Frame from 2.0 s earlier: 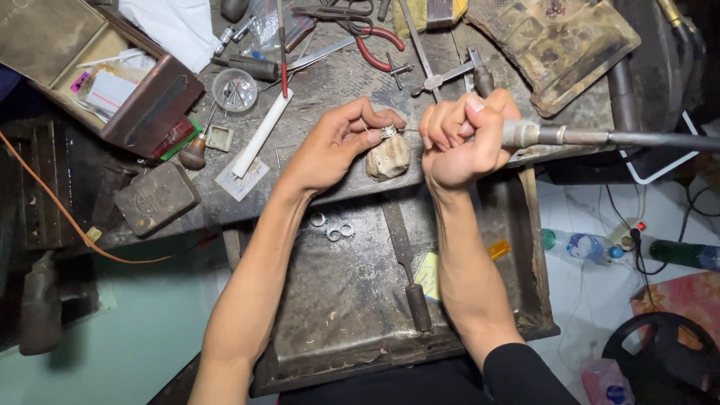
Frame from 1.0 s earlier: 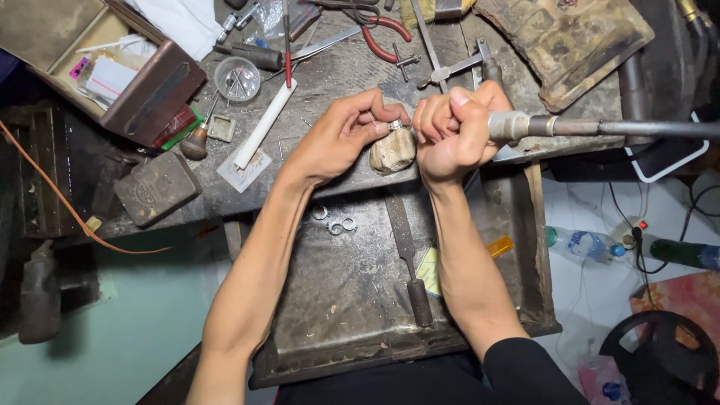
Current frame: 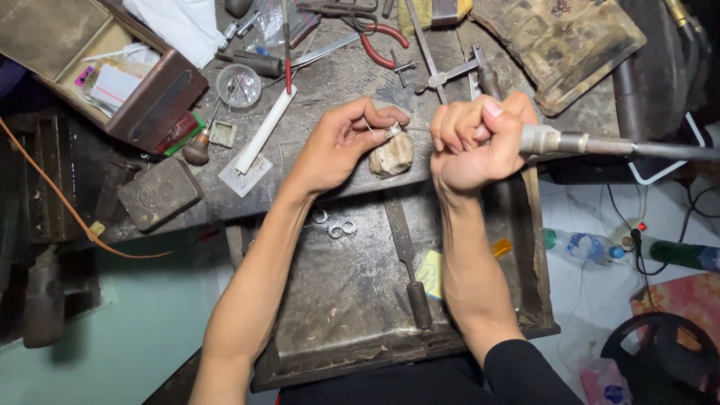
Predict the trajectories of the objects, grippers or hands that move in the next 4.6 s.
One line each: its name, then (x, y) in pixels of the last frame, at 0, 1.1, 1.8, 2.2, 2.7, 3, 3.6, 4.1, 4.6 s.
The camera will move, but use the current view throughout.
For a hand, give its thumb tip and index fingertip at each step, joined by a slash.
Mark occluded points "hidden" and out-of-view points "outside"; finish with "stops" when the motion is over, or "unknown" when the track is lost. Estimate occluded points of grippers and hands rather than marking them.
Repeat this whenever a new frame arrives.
flex-shaft rotary handpiece: (540, 139) (577, 147) (556, 145) (533, 145) (532, 144) (528, 142) (546, 139) (547, 133) (523, 132)
silver ring: (394, 130) (356, 152) (356, 152) (356, 152) (356, 152) (356, 152) (356, 152) (394, 128) (395, 129)
white wax candle stick: (266, 130) (266, 130) (277, 131) (354, 164) (363, 167) (357, 166) (246, 143) stops
left hand: (389, 135)/(390, 128) (398, 198)/(401, 186) (284, 136)/(281, 127) (359, 169)/(355, 157) (368, 169)/(364, 158) (364, 169)/(360, 158) (344, 160)/(347, 148) (392, 134)/(395, 112) (391, 132)/(395, 122)
right hand: (493, 102)/(491, 136) (531, 110)/(524, 139) (514, 110)/(508, 143) (485, 114)/(486, 142) (486, 114)/(487, 139) (481, 110)/(483, 137) (500, 104)/(499, 136) (501, 102)/(499, 132) (475, 97)/(476, 130)

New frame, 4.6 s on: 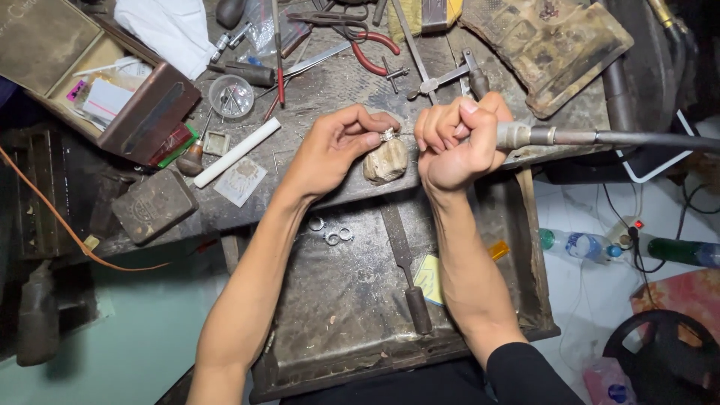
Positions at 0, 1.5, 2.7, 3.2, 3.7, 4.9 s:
flex-shaft rotary handpiece: (513, 135) (509, 135) (503, 133) (501, 133) (520, 134) (547, 144)
silver ring: (387, 135) (387, 136) (386, 137) (385, 137) (386, 135) (345, 142)
left hand: (383, 139)/(387, 128) (381, 140)/(387, 134) (383, 137)/(369, 140) (383, 138)/(369, 140) (383, 140)/(378, 139) (348, 149)/(353, 132)
right hand: (464, 102)/(467, 134) (459, 103)/(463, 132) (454, 105)/(460, 129) (453, 104)/(458, 129) (473, 110)/(470, 132) (506, 108)/(500, 139)

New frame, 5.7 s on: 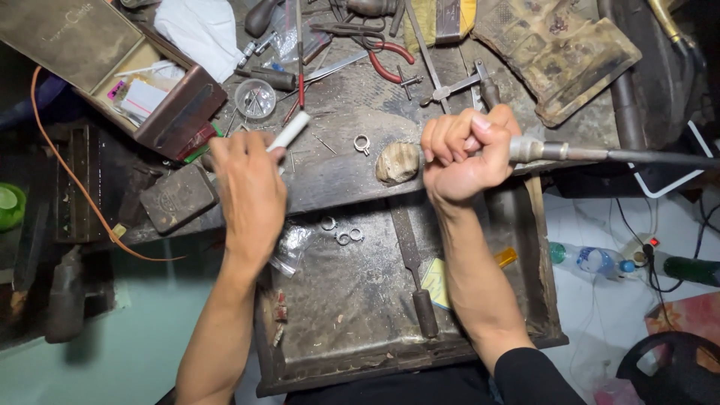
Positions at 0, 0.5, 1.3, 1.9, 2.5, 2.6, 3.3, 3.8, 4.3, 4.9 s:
flex-shaft rotary handpiece: (525, 150) (511, 154) (534, 145) (522, 138) (523, 136) (524, 136) (516, 131) stops
silver ring: (361, 143) (361, 143) (383, 140) (401, 137) stops
white wax candle stick: (276, 146) (365, 162) (273, 135) stops
left hand: (275, 149)/(273, 145) (365, 169)/(360, 165) (367, 151)/(380, 133) (398, 139)/(401, 132) (397, 140)/(401, 135) (397, 140)/(400, 135) (398, 140)/(386, 139) stops
right hand: (480, 117)/(480, 145) (465, 125)/(466, 151) (493, 114)/(490, 140) (478, 104)/(480, 134) (481, 103)/(481, 134) (480, 103)/(482, 133) (469, 105)/(471, 132) stops

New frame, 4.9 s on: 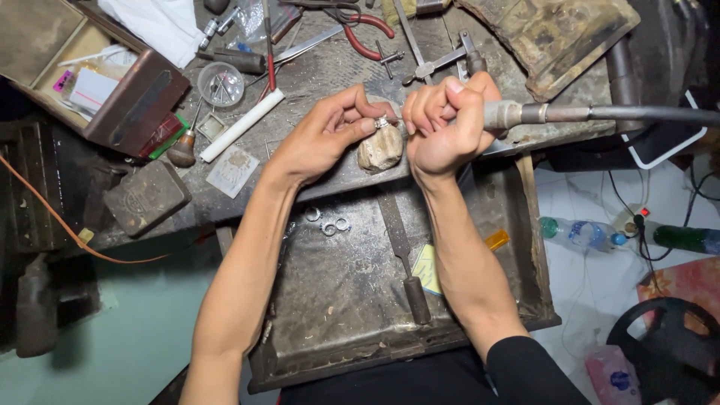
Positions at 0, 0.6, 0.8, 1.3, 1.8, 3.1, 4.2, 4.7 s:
flex-shaft rotary handpiece: (502, 115) (540, 128) (545, 129) (541, 126) (533, 124) (524, 122) (510, 115) (507, 108)
silver ring: (380, 123) (379, 122) (370, 119) (341, 123) (341, 123) (341, 123) (382, 123) (382, 124)
white wax candle stick: (242, 125) (242, 125) (242, 125) (241, 128) (252, 119) (266, 124) (252, 121) (252, 121)
left hand: (377, 126)/(363, 126) (373, 129)/(375, 118) (362, 127)/(362, 113) (290, 124)/(285, 120) (249, 124)/(244, 120) (273, 130)/(272, 113) (379, 126)/(382, 118) (379, 125)/(368, 128)
right hand: (450, 85)/(454, 114) (489, 90)/(490, 122) (496, 90)/(494, 121) (490, 88)/(491, 123) (482, 88)/(483, 119) (472, 88)/(476, 120) (459, 81)/(465, 114) (453, 83)/(458, 113)

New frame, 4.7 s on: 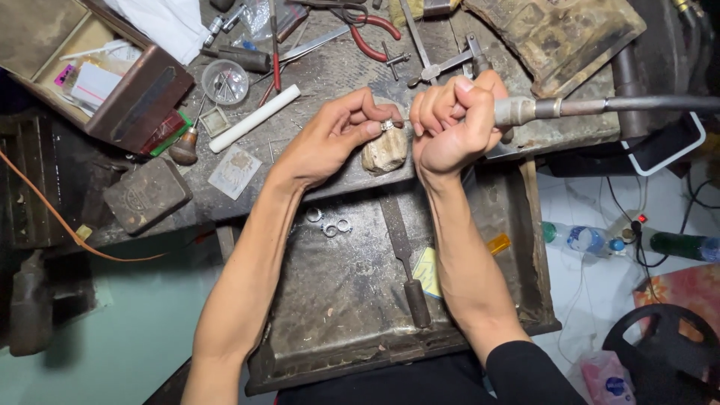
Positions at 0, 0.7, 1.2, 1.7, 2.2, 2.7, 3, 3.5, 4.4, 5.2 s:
left hand: (384, 126)/(373, 128) (384, 128)/(373, 129) (382, 127)/(385, 122) (382, 128)/(386, 121) (380, 126)/(385, 123) (383, 126)/(377, 127) (382, 125)/(375, 127) (381, 126)/(370, 128) (380, 128)/(385, 121) (383, 126)/(372, 129)

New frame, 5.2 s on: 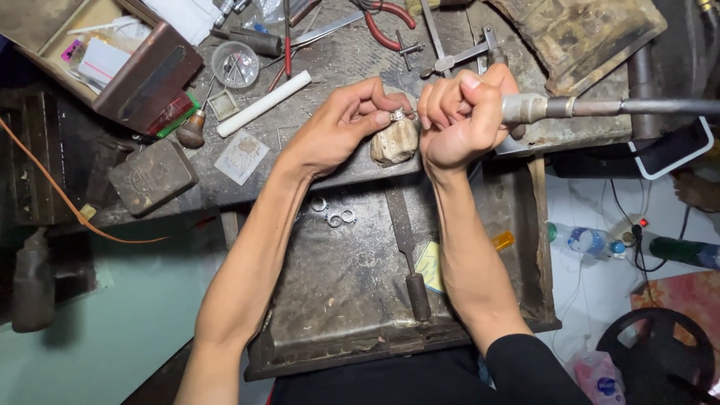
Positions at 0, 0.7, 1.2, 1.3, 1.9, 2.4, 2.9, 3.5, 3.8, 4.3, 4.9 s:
flex-shaft rotary handpiece: (524, 109) (534, 113) (534, 117) (528, 117) (520, 108) (535, 114) (531, 116) (526, 113) (522, 109) (520, 109) (566, 114)
left hand: (394, 116)/(383, 118) (394, 116)/(385, 116) (393, 118)/(387, 117) (393, 118)/(385, 116) (393, 115)/(384, 115) (394, 120)/(386, 117) (395, 118)/(386, 116) (392, 116)/(387, 115) (395, 119)/(383, 116) (395, 117)/(388, 116) (395, 118)/(395, 110)
right hand: (468, 80)/(472, 106) (479, 81)/(480, 110) (479, 85)/(483, 112) (474, 84)/(477, 111) (466, 81)/(471, 105) (479, 86)/(481, 110) (476, 85)/(479, 111) (471, 84)/(476, 110) (466, 81)/(475, 108) (463, 83)/(473, 108) (509, 82)/(509, 113)

